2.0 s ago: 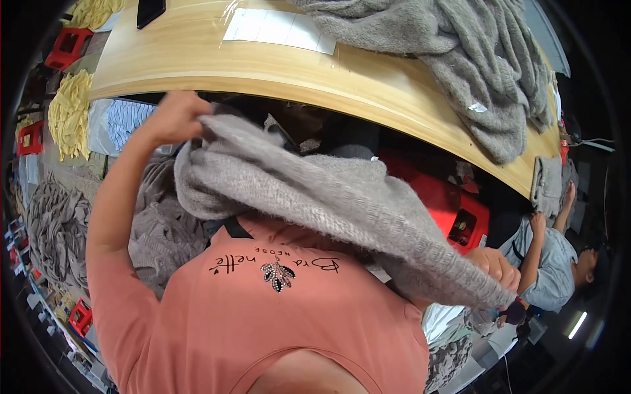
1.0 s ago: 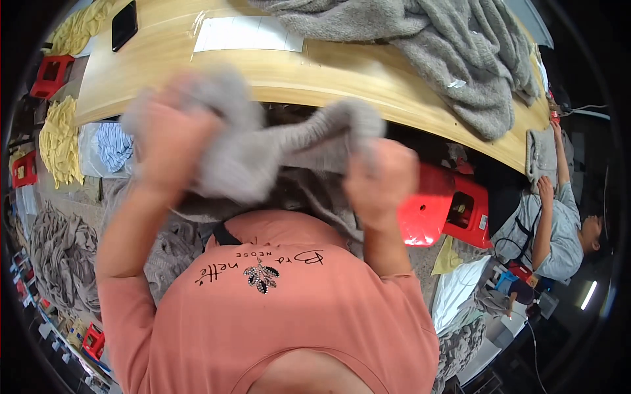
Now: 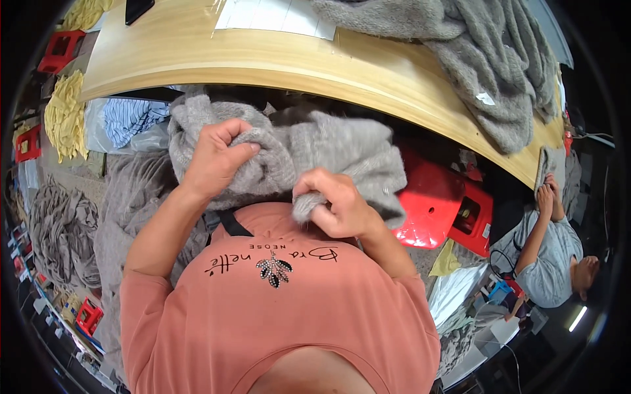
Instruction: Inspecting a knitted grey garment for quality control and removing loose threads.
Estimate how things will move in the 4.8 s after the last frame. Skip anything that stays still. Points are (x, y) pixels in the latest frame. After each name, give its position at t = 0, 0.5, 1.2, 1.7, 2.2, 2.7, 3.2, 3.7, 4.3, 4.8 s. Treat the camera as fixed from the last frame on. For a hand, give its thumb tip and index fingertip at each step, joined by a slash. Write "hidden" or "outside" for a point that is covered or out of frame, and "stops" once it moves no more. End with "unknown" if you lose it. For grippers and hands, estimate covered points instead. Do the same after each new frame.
grey knitted cardigan: (286, 153) (277, 147) (283, 138) (277, 137) (277, 134) (279, 139) (280, 139) (283, 133) stops
left hand: (258, 147)/(263, 144) (281, 159)/(287, 157) (286, 145)/(286, 150) (277, 155)/(282, 151) (268, 157)/(278, 146) (272, 143)/(278, 137) (274, 160)/(272, 157) (275, 167)/(272, 163) (244, 119)/(252, 109) (298, 154)/(294, 165)
right hand: (314, 199)/(304, 187) (288, 155)/(288, 150) (299, 172)/(294, 163) (298, 157)/(290, 146) (296, 149)/(288, 139) (329, 137)/(327, 125) (289, 158)/(289, 154) (278, 154)/(276, 150) (350, 161)/(353, 150) (307, 180)/(306, 167)

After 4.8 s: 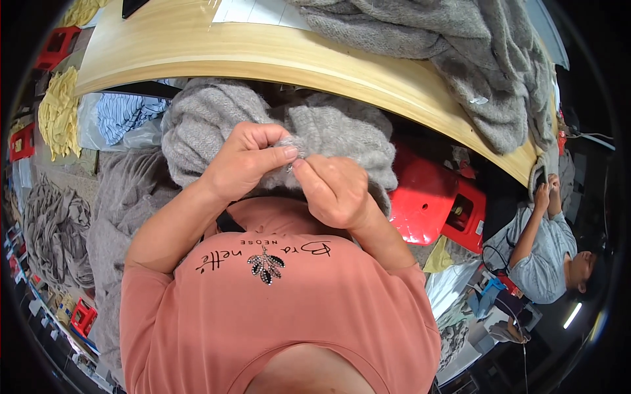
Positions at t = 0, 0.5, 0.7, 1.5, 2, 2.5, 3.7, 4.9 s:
grey knitted cardigan: (286, 128) (280, 130) (280, 128) (276, 132) (274, 132) (273, 132) (279, 128) (288, 141)
left hand: (296, 150)/(293, 161) (289, 153)/(288, 158) (285, 150)/(287, 154) (283, 150)/(285, 146) (277, 159)/(280, 156) (264, 150)/(275, 144) (270, 156)/(271, 152) (236, 114)/(242, 107)
right hand: (306, 176)/(305, 164) (307, 168)/(301, 163) (302, 172)/(299, 164) (304, 158)/(294, 149) (305, 163)/(292, 149) (295, 163)/(287, 151) (292, 154)/(291, 148) (341, 166)/(342, 155)

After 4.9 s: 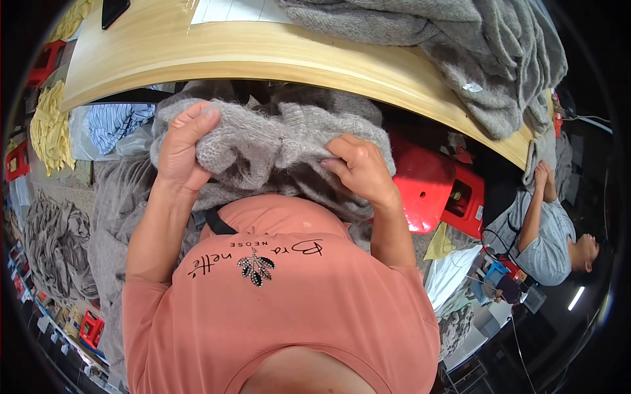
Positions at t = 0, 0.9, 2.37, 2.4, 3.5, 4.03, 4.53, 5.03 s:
grey knitted cardigan: (276, 140) (266, 130) (262, 128) (260, 128) (271, 138) (270, 138) (268, 133) (262, 129)
left hand: (220, 117)/(226, 109) (267, 142)/(268, 145) (251, 149)/(258, 140) (251, 148)/(257, 140) (222, 131)/(229, 127) (211, 119)/(216, 116) (280, 148)/(275, 154) (260, 141)/(262, 144)
right hand: (333, 161)/(333, 150) (289, 153)/(279, 146) (287, 149)/(274, 135) (294, 153)/(280, 138) (312, 155)/(321, 146) (329, 171)/(325, 160) (282, 175)/(272, 172) (282, 155)/(270, 146)

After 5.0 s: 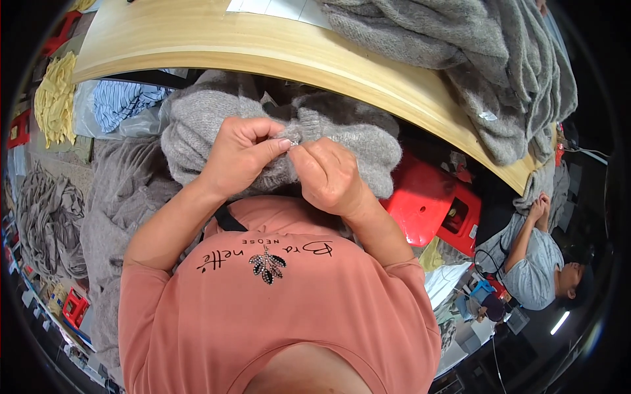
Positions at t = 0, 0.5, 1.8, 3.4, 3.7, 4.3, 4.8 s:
grey knitted cardigan: (286, 130) (280, 131) (277, 135) hidden outside hidden hidden
grey knitted cardigan: hidden hidden hidden hidden hidden outside (476, 14)
left hand: (286, 144)/(288, 147) (275, 151)/(281, 145) (266, 144)/(275, 139) unknown
right hand: (306, 160)/(297, 150) (314, 155)/(293, 141) (295, 145)/(286, 131) (263, 125)/(262, 120) (299, 123)/(298, 119) (426, 90)/(455, 80) (389, 80)/(389, 75)

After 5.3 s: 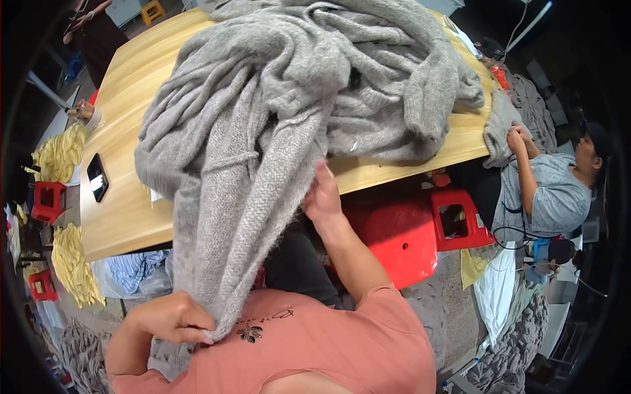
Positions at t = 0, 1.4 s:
grey knitted cardigan: (256, 163) (234, 185)
left hand: (209, 344)/(201, 337) (250, 222)/(260, 207)
right hand: (329, 157)/(297, 148) (301, 273)/(295, 254)

